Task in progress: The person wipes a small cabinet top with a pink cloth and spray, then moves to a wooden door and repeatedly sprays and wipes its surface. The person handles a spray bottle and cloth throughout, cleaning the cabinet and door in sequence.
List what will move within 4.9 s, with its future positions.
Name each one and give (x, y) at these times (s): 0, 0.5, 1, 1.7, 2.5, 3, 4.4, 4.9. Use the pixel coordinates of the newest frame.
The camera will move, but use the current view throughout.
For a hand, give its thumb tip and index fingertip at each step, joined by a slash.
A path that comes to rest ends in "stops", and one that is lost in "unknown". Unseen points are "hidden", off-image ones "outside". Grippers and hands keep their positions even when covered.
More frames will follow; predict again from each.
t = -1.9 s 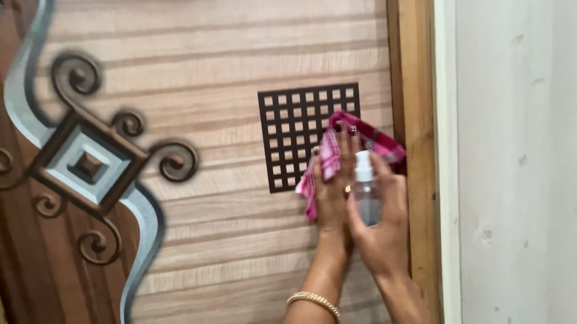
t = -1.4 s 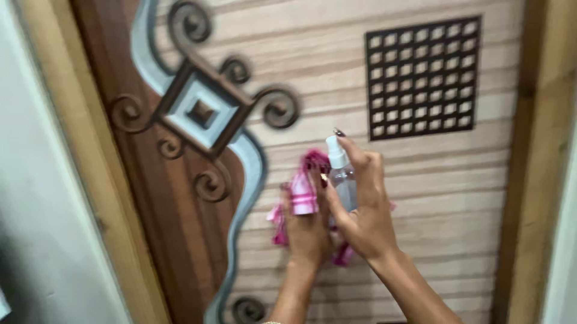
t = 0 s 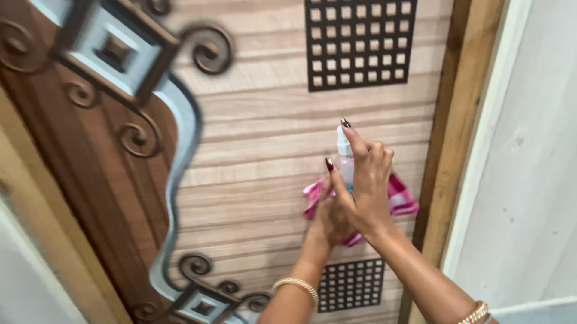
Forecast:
pink checked cloth: (356, 202) outside outside (285, 7) outside outside hidden outside
small clear spray bottle: (346, 164) (286, 29) outside outside outside outside outside outside
left hand: (372, 211)/(368, 177) outside outside (327, 8)/outside outside outside unknown
right hand: (332, 171)/(348, 128) (277, 43)/outside outside outside outside outside outside outside

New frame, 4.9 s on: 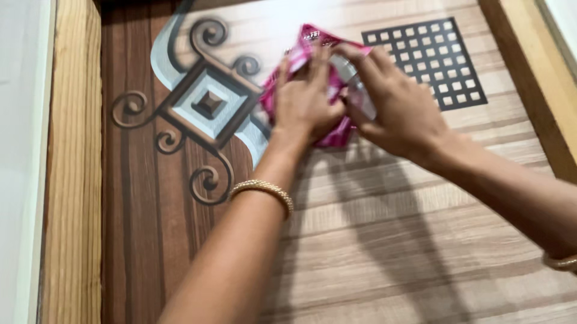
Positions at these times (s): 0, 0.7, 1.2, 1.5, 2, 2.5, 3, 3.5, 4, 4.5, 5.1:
pink checked cloth: (314, 86) (174, 73) (300, 18) (391, 41) (444, 128) (265, 171) (179, 245) (455, 208) (486, 258) (295, 228) outside
small clear spray bottle: (357, 92) (339, 55) (427, 22) (471, 8) (432, 93) (334, 191) (489, 189) outside (575, 201) (360, 214) (413, 295)
left hand: (349, 93)/(318, 41) (202, 60)/(153, 43) (327, 3)/outside (426, 35)/(394, 5) (478, 124)/(458, 86) (297, 181)/(263, 131) (215, 219)/(151, 209) (483, 211)/(428, 162) (571, 285)/(514, 216) (339, 259)/(306, 186) outside
right hand: (348, 106)/(340, 48) (335, 63)/(308, 13) (416, 39)/outside (459, 33)/outside (424, 116)/(415, 47) (333, 207)/(311, 142) (475, 207)/(445, 143) outside (553, 209)/(522, 150) (370, 240)/(343, 181) (416, 311)/(381, 248)

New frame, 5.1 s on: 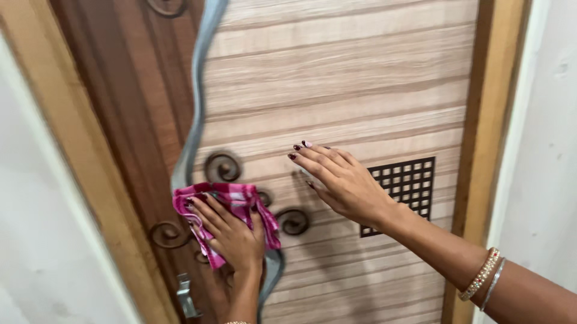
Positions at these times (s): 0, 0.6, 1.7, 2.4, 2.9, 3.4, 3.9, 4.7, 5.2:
pink checked cloth: (227, 218) (381, 191) (216, 192) (290, 166) (261, 69) (210, 77) (288, 84) outside outside
small clear spray bottle: (312, 179) (418, 171) (285, 163) (284, 106) (290, 99) (327, 79) (338, 17) outside outside
left hand: (256, 205)/(208, 194) (413, 193)/(389, 161) (245, 198)/(221, 163) (316, 172)/(312, 143) (288, 77)/(249, 36) (250, 69)/(195, 34) (317, 85)/(294, 37) outside outside
right hand: (313, 184)/(298, 154) (411, 179)/(402, 144) (283, 170)/(274, 137) (274, 108)/(275, 74) (287, 106)/(283, 66) (323, 85)/(315, 47) (346, 19)/outside outside outside

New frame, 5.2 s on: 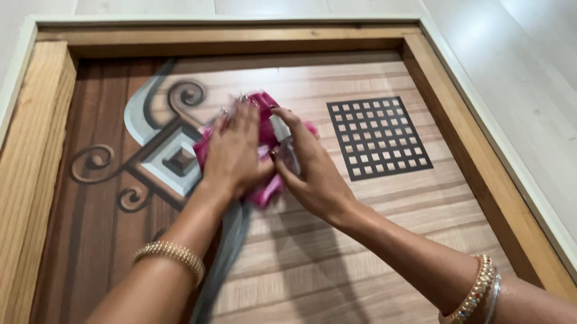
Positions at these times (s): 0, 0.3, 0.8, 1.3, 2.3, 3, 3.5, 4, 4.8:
pink checked cloth: (252, 148) (119, 156) (134, 133) (300, 113) outside outside outside outside outside
small clear spray bottle: (287, 151) (271, 143) (319, 144) (438, 155) outside outside outside outside outside
left hand: (271, 147)/(239, 98) (162, 155)/(131, 103) (164, 116)/(99, 112) (323, 107)/(279, 79) outside outside outside outside unknown
right hand: (274, 158)/(276, 106) (262, 153)/(252, 108) (310, 153)/(295, 106) (417, 164)/(403, 108) outside/(396, 298) outside outside outside outside

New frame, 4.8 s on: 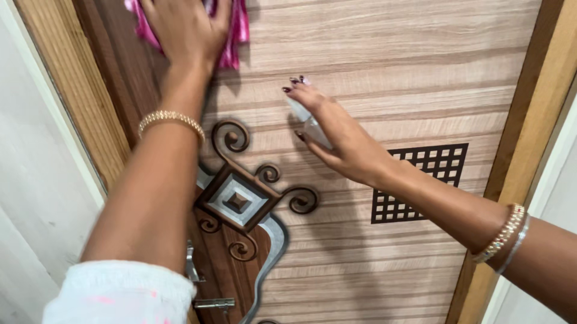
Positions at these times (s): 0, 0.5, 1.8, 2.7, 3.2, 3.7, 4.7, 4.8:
pink checked cloth: (264, 179) (256, 213) outside outside outside outside (444, 94) (419, 16)
small clear spray bottle: (312, 128) (303, 150) outside outside outside outside outside (565, 75)
right hand: (303, 143)/(289, 94) (295, 155)/(279, 121) outside outside outside outside (552, 63)/outside (528, 69)/outside

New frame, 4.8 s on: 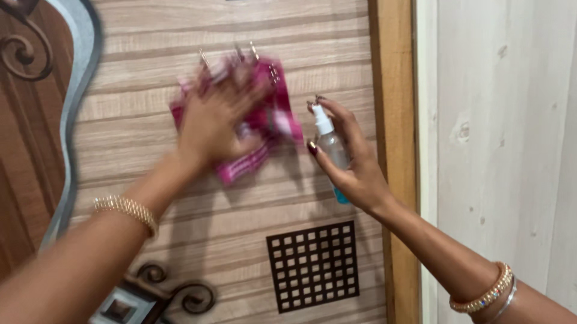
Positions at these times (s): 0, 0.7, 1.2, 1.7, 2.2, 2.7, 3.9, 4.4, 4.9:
pink checked cloth: (236, 115) (168, 251) outside (73, 240) (3, 195) (56, 261) (219, 306) outside (185, 283)
small clear spray bottle: (333, 155) (158, 187) (55, 150) (64, 182) (25, 180) (69, 222) (226, 289) (154, 316) (246, 287)
left hand: (268, 145)/(272, 79) (180, 276)/(210, 233) (43, 52)/outside (72, 263)/(102, 229) (46, 199)/(15, 160) (71, 268)/(65, 225) outside/(237, 287) outside/(126, 312) (222, 309)/(194, 251)
right hand: (313, 151)/(320, 100) (156, 191)/(137, 140) (49, 160)/(29, 105) (67, 183)/(43, 149) (25, 188)/(18, 143) (62, 234)/(69, 190) (217, 299)/(225, 257) outside/(154, 284) (237, 301)/(238, 253)

